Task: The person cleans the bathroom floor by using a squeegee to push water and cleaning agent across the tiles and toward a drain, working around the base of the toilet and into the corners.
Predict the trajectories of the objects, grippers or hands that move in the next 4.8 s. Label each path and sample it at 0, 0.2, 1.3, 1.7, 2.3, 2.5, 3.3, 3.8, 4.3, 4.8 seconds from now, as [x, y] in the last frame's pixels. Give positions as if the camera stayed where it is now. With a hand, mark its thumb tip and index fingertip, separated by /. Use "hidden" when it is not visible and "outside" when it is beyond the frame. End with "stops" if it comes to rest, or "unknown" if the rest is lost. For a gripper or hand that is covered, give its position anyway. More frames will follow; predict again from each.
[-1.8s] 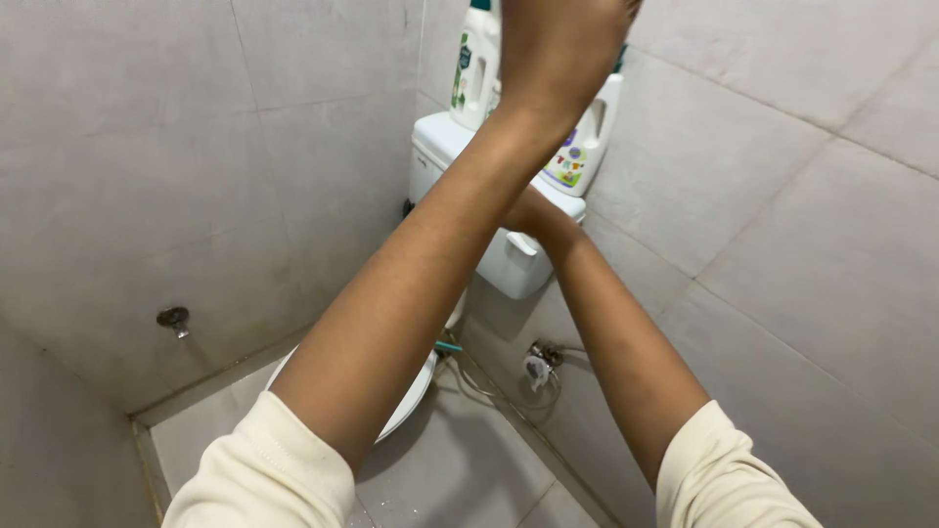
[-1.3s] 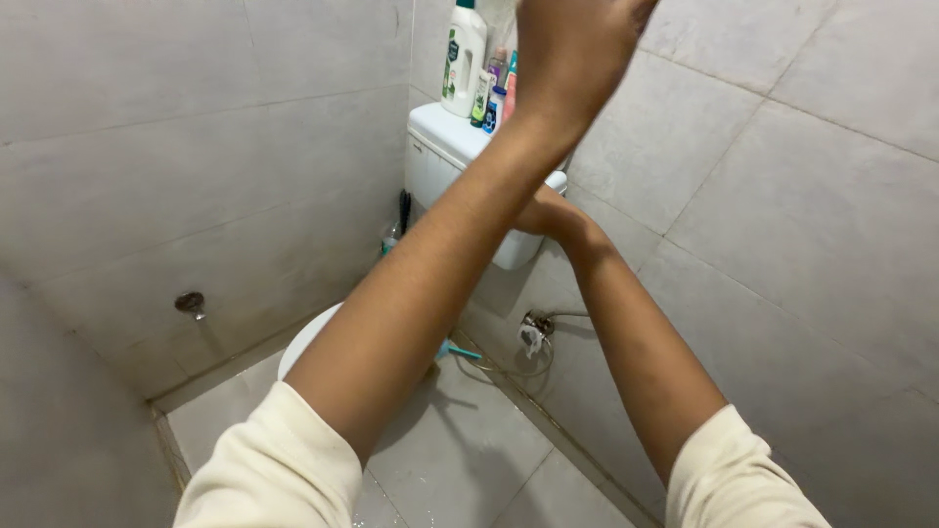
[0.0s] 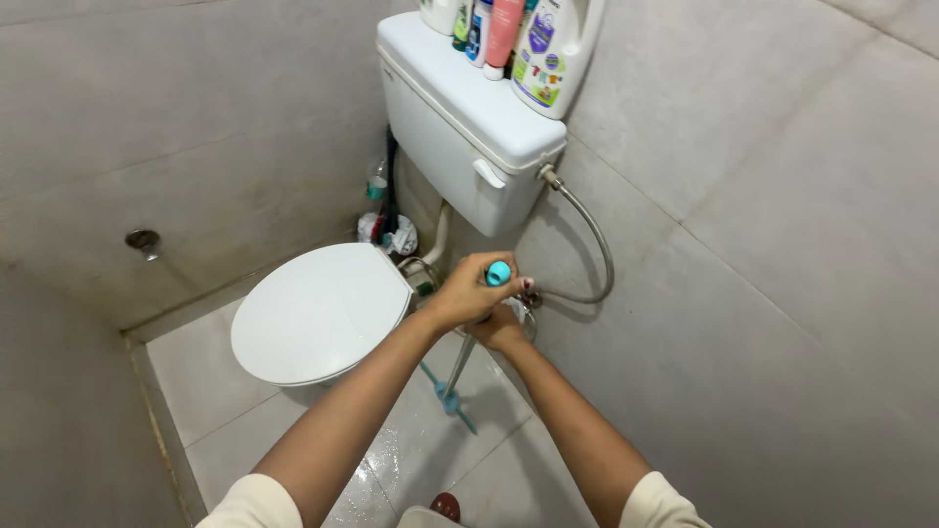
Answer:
teal floor squeegee with long handle: [465, 352] [454, 318] [413, 205] [405, 205] [419, 221] [423, 214] [438, 272] [453, 267] [462, 312] [475, 342]
left hand: [529, 285]/[510, 288] [511, 239]/[492, 251] [430, 156]/[416, 169] [417, 172]/[411, 184] [429, 169]/[420, 180] [436, 165]/[425, 177] [470, 210]/[457, 221] [471, 228]/[460, 236] [484, 286]/[476, 291] [517, 354]/[497, 330]
right hand: [460, 321]/[468, 308] [451, 286]/[462, 279] [408, 201]/[413, 208] [399, 223]/[405, 217] [409, 229]/[413, 215] [412, 226]/[419, 207] [429, 275]/[433, 256] [446, 282]/[453, 264] [448, 331]/[442, 319] [489, 343]/[484, 347]

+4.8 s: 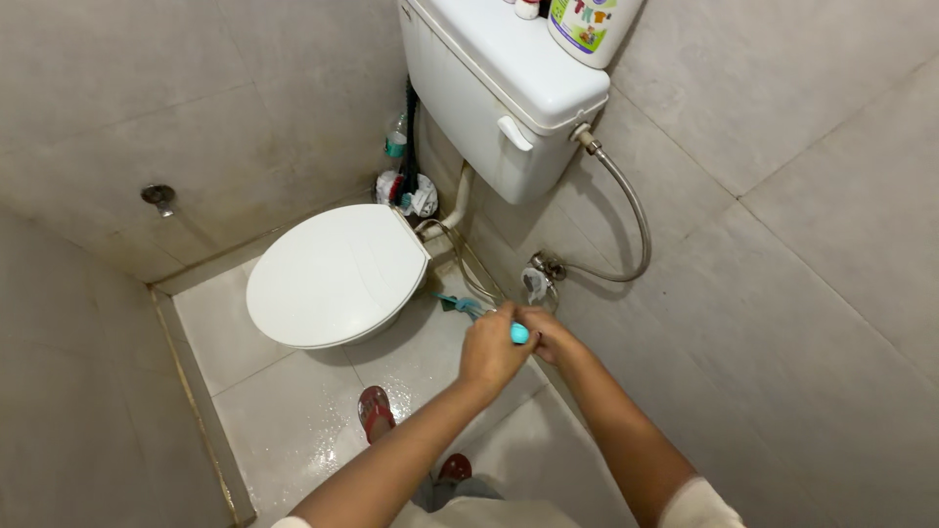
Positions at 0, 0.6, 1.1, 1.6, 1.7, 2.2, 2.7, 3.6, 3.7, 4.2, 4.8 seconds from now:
teal floor squeegee with long handle: [493, 318] [524, 381] [515, 372] [524, 377] [523, 371] [531, 344] [549, 350] [528, 348] [526, 350] [544, 364] [556, 358]
left hand: [536, 337]/[517, 309] [595, 466]/[579, 384] [573, 467]/[566, 400] [565, 454]/[560, 396] [563, 453]/[557, 393] [554, 420]/[546, 364] [603, 413]/[577, 363] [573, 390]/[552, 354] [578, 383]/[559, 353] [608, 434]/[579, 373] [674, 436]/[640, 360]
right hand: [508, 318]/[503, 322] [559, 415]/[554, 416] [569, 436]/[572, 413] [589, 452]/[586, 426] [587, 443]/[583, 417] [618, 398]/[602, 373] [635, 398]/[615, 373] [615, 402]/[593, 377] [615, 397]/[598, 382] [608, 414]/[601, 406] [618, 392]/[611, 379]

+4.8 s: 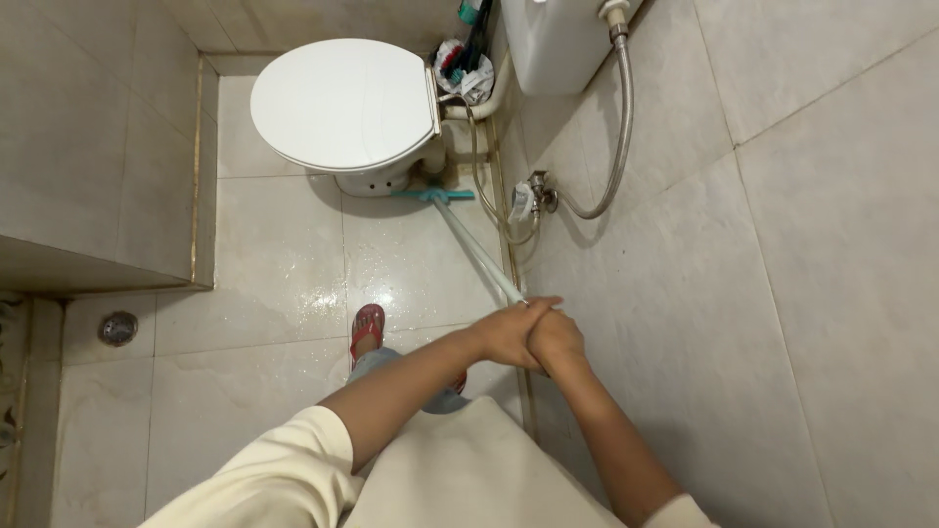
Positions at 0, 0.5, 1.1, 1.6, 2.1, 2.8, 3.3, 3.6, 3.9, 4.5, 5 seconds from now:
teal floor squeegee with long handle: [483, 260] [489, 262] [486, 250] [482, 248] [484, 264] [487, 275] [499, 288] [493, 292] [490, 287] stops
left hand: [542, 377]/[557, 298] [547, 382]/[566, 317] [541, 370]/[553, 309] [536, 355]/[548, 303] [539, 388]/[554, 336] [539, 397]/[547, 346] [561, 419]/[569, 363] [545, 433]/[556, 380] [536, 427]/[550, 369] [531, 400]/[538, 348] [547, 399]/[566, 332]
right hand: [528, 323]/[532, 312] [542, 328]/[553, 326] [538, 315]/[545, 317] [535, 317]/[538, 317] [544, 340]/[547, 343] [541, 353]/[548, 356] [562, 370]/[569, 375] [542, 386]/[553, 387] [534, 375]/[545, 377] [529, 354]/[534, 360] [543, 351]/[547, 351]

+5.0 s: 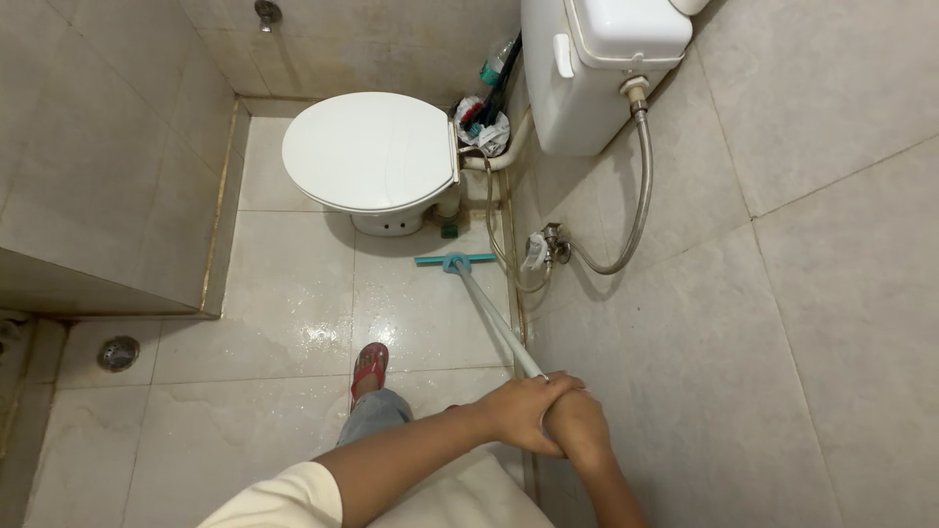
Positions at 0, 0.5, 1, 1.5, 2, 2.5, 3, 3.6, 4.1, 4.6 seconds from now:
teal floor squeegee with long handle: [503, 327] [494, 305] [495, 329] [495, 327] [492, 319] [478, 306] [472, 302] [478, 316] [481, 330] [483, 344]
left hand: [560, 455]/[579, 385] [536, 421]/[549, 349] [522, 429]/[526, 387] [512, 412]/[526, 382] [508, 411]/[522, 385] [490, 414]/[505, 363] [489, 370]/[499, 344] [510, 421]/[531, 363] [509, 442]/[527, 381] [503, 429]/[521, 381]
right hand: [552, 403]/[557, 402] [528, 370]/[533, 373] [540, 418]/[541, 391] [536, 417]/[536, 392] [519, 408]/[523, 393] [513, 380]/[512, 381] [506, 361]/[505, 358] [519, 384]/[521, 380] [521, 410]/[523, 407] [514, 418]/[515, 409]

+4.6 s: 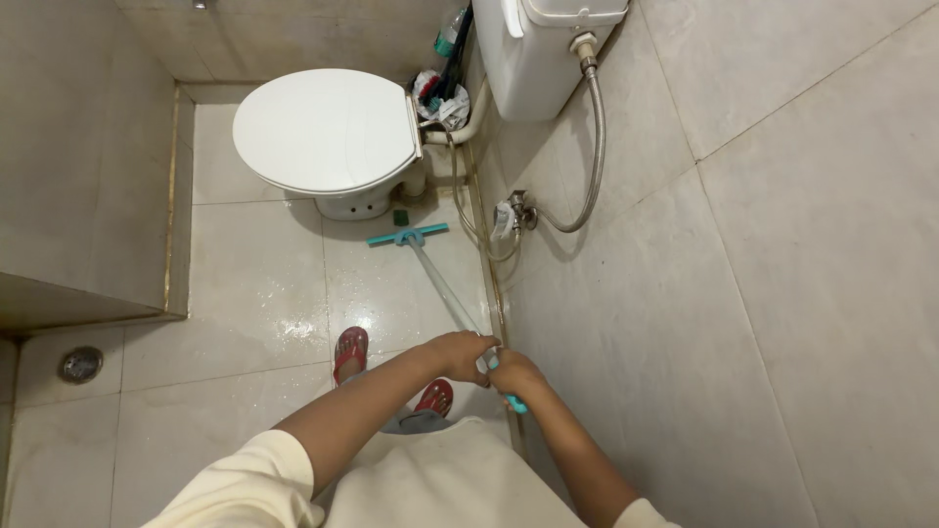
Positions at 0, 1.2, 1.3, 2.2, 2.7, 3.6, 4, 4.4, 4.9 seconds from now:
teal floor squeegee with long handle: [458, 311] [396, 323] [393, 323] [322, 288] [300, 214] [355, 214] [380, 204] [378, 130] [383, 113]
left hand: [483, 389]/[497, 342] [344, 413]/[370, 389] [335, 413]/[361, 388] [312, 367]/[310, 340] [225, 252]/[234, 238] [266, 229]/[292, 226] [298, 199]/[303, 191] [313, 109]/[307, 108] [302, 27]/[299, 58]
right hand: [493, 378]/[494, 371] [409, 392]/[420, 413] [406, 387]/[414, 409] [352, 344]/[351, 318] [267, 274]/[270, 230] [331, 247]/[329, 243] [342, 217]/[338, 213] [343, 140]/[344, 143] [345, 128]/[353, 128]

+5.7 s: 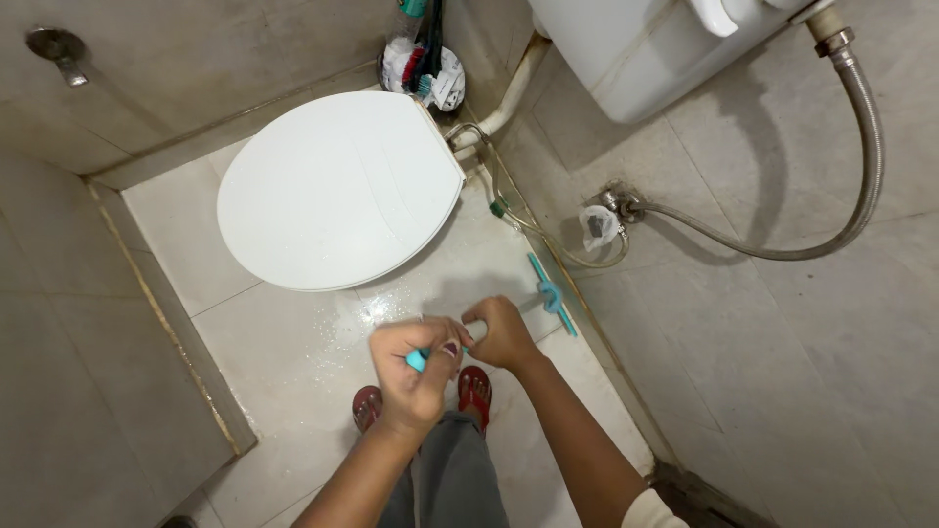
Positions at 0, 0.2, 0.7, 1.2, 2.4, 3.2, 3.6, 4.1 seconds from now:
teal floor squeegee with long handle: [487, 326] [459, 289] [422, 239] [407, 218] [441, 271] [528, 399] [598, 471] outside
left hand: [449, 352]/[449, 367] [427, 336]/[430, 348] [349, 235]/[372, 273] [307, 197]/[336, 249] [363, 276]/[392, 325] [493, 449]/[512, 492] outside outside
right hand: [462, 342]/[469, 324] [438, 297]/[449, 282] [405, 255]/[416, 253] [383, 235]/[391, 234] [413, 291]/[418, 269] [485, 389]/[492, 371] [545, 442]/[564, 437] [630, 515]/[650, 517]

